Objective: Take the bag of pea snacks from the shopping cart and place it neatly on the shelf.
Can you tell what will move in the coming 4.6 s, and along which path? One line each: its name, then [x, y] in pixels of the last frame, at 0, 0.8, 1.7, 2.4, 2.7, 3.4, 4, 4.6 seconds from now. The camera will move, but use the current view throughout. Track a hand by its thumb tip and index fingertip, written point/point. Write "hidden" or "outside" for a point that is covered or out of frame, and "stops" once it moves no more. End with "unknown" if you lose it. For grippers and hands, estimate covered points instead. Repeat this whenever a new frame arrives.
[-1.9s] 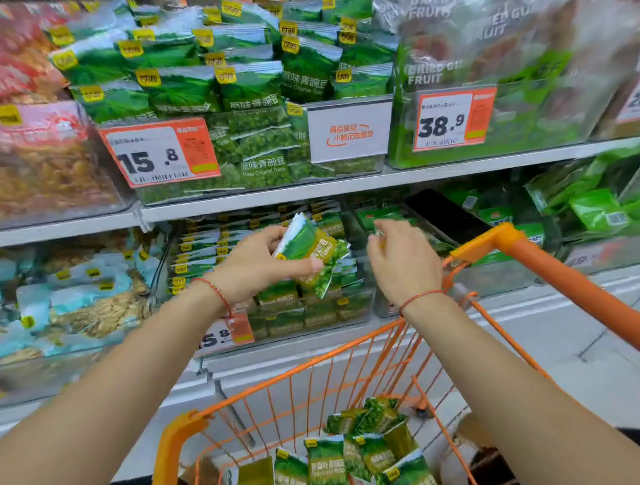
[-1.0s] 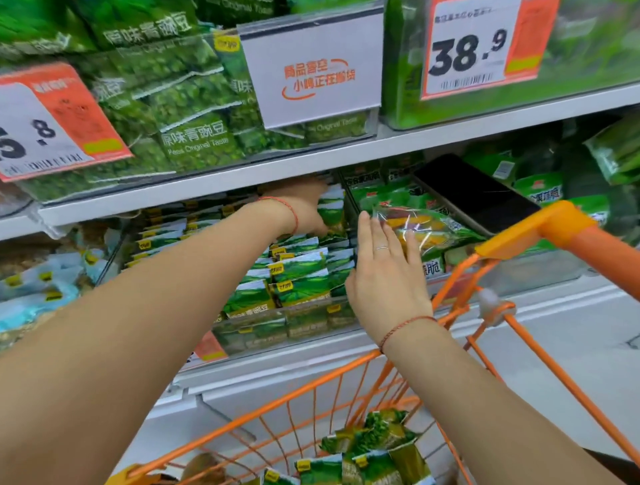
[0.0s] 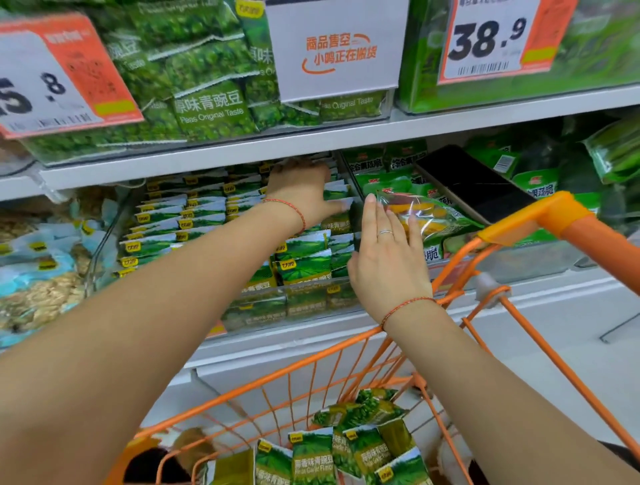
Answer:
bunch of green pea snack packets: [337, 198] [325, 203] [325, 203] [325, 203] [325, 203] [325, 203] hidden hidden
bunch of green pea snack packets: hidden [347, 467] [351, 465] [347, 471] [346, 481] outside outside [296, 421]
left hand: [349, 201]/[325, 177] [331, 460]/[317, 409] [324, 441]/[306, 465] [312, 424]/[315, 431] [319, 426]/[324, 436] outside [302, 416]/[342, 415] [227, 369]/[247, 374]
right hand: [359, 250]/[375, 194] [359, 447]/[387, 444] outside/[375, 465] [351, 456]/[356, 457] [344, 467]/[350, 460] [362, 477]/[369, 463] outside/[344, 474] [391, 360]/[396, 382]

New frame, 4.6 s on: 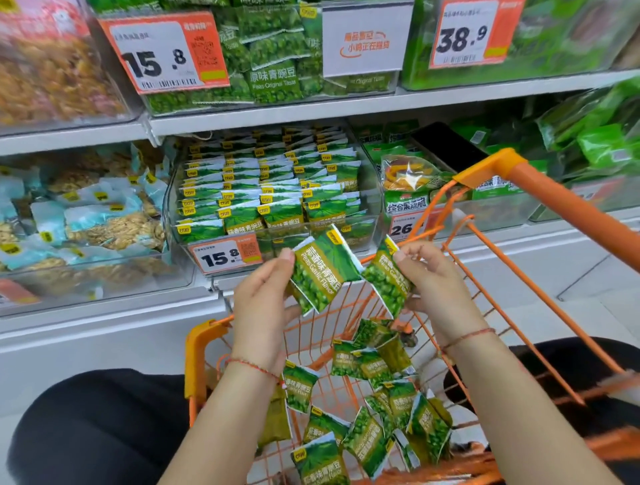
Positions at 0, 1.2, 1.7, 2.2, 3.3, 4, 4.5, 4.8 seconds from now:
bunch of green pea snack packets: [340, 270] [332, 280] [317, 274] [333, 270] [338, 286] [331, 253] [345, 187] [351, 153]
left hand: [290, 250]/[303, 254] [301, 265]/[321, 266] [280, 267]/[306, 271] [303, 264]/[293, 245] [338, 281]/[333, 258] [320, 259]/[337, 233] [360, 191]/[347, 144] [363, 163]/[341, 128]
right hand: [394, 252]/[398, 261] [359, 283]/[353, 266] [351, 268]/[323, 264] [343, 275]/[337, 269] [353, 259]/[335, 267] [324, 244]/[323, 223] [382, 148]/[371, 159] [368, 202]/[376, 171]

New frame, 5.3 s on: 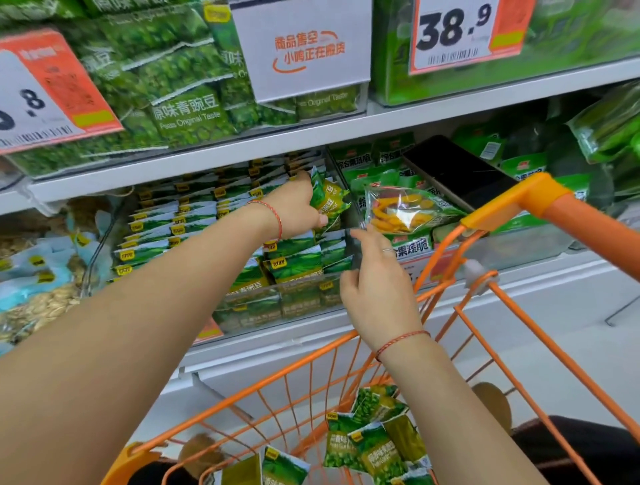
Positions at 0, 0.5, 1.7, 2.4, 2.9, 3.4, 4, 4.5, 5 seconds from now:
bunch of green pea snack packets: [328, 200] [340, 213] [322, 232] stops
bunch of green pea snack packets: hidden hidden outside [341, 452] [312, 480] outside outside outside outside
single green pea snack packet: hidden hidden hidden hidden hidden hidden [338, 436] [337, 452] [334, 475]
left hand: [327, 215]/[307, 183] [348, 233]/[326, 207] [335, 367]/[341, 365] [277, 479]/[290, 445] [307, 458]/[298, 448] [328, 469]/[324, 460] outside [308, 442]/[304, 449] [316, 424]/[312, 435]
right hand: [348, 266]/[349, 229] [348, 266]/[345, 235] [323, 292]/[347, 328] [360, 467]/[383, 452] [348, 450]/[363, 470] outside/[330, 436] outside/[368, 424] [338, 443]/[329, 432] [331, 408]/[322, 423]

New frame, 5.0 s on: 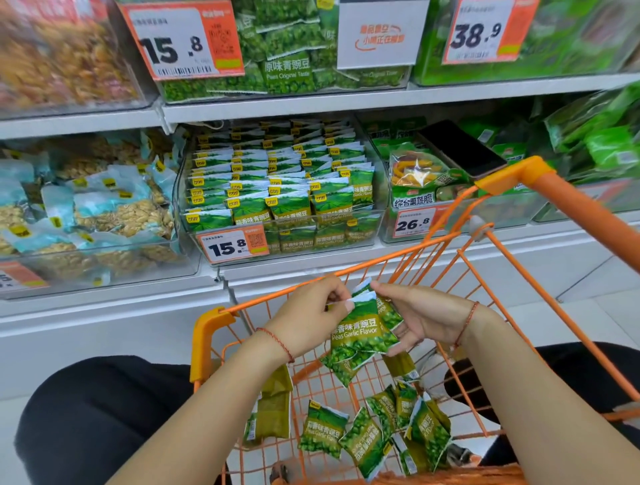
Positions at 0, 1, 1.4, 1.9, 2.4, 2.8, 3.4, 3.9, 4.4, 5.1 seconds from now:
bunch of green pea snack packets: [364, 325] [357, 224] [365, 155] [362, 181] [368, 183] [365, 188] [358, 188] [363, 188] stops
single green pea snack packet: [342, 368] [345, 354] stops
left hand: [352, 297]/[350, 301] [373, 228]/[374, 218] [382, 153]/[362, 134] [374, 186]/[363, 148] [382, 193]/[366, 162] [373, 180]/[361, 163] [363, 189]/[352, 173] [369, 200]/[350, 185] [360, 183]/[348, 179] [359, 169]/[354, 169]
right hand: [366, 282]/[357, 295] [351, 238]/[358, 188] [409, 136]/[417, 130] [416, 140]/[419, 133] [414, 153]/[414, 142] [393, 192]/[391, 180] [364, 216]/[361, 208] [386, 184]/[379, 182] [399, 189]/[387, 190] [383, 211]/[368, 206]

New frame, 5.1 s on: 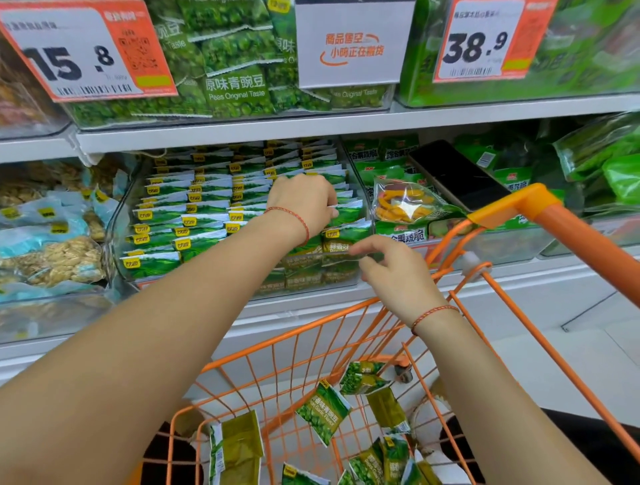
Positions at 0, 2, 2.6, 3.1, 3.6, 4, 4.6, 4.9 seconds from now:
bunch of green pea snack packets: [380, 462] outside [312, 376] [315, 377] [309, 391] [335, 365] [313, 388] [316, 401]
left hand: [338, 200]/[333, 199] [381, 464]/[355, 469] [286, 370]/[286, 359] [293, 386]/[310, 357] [308, 379]/[290, 382] [285, 382]/[274, 321] [312, 386]/[319, 368] [320, 410]/[335, 361]
right hand: [364, 255]/[346, 248] outside/[390, 444] [338, 346]/[340, 324] [341, 332]/[350, 343] [310, 365]/[309, 344] [356, 329]/[352, 320] [338, 364]/[323, 352] [302, 398]/[303, 358]

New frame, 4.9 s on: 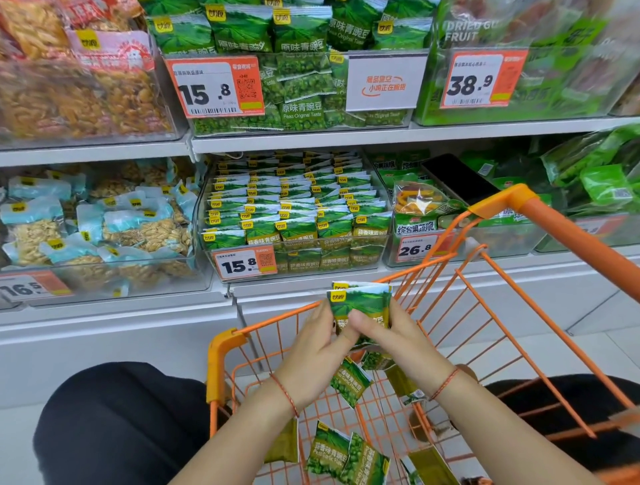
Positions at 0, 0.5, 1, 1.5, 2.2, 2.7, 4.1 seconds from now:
bunch of green pea snack packets: [359, 309] [377, 299] [391, 289] [373, 302] [270, 215] [244, 188] [235, 177]
left hand: [361, 315]/[369, 294] [343, 305]/[352, 310] [319, 304]/[336, 283] [327, 314]/[349, 314] [251, 211]/[240, 193] [180, 191]/[189, 186] [225, 178]/[209, 170]
right hand: [349, 309]/[346, 293] [385, 276]/[359, 281] [425, 267]/[374, 268] [384, 279]/[363, 279] [252, 222]/[262, 210] [238, 198]/[240, 170] [249, 160]/[248, 160]

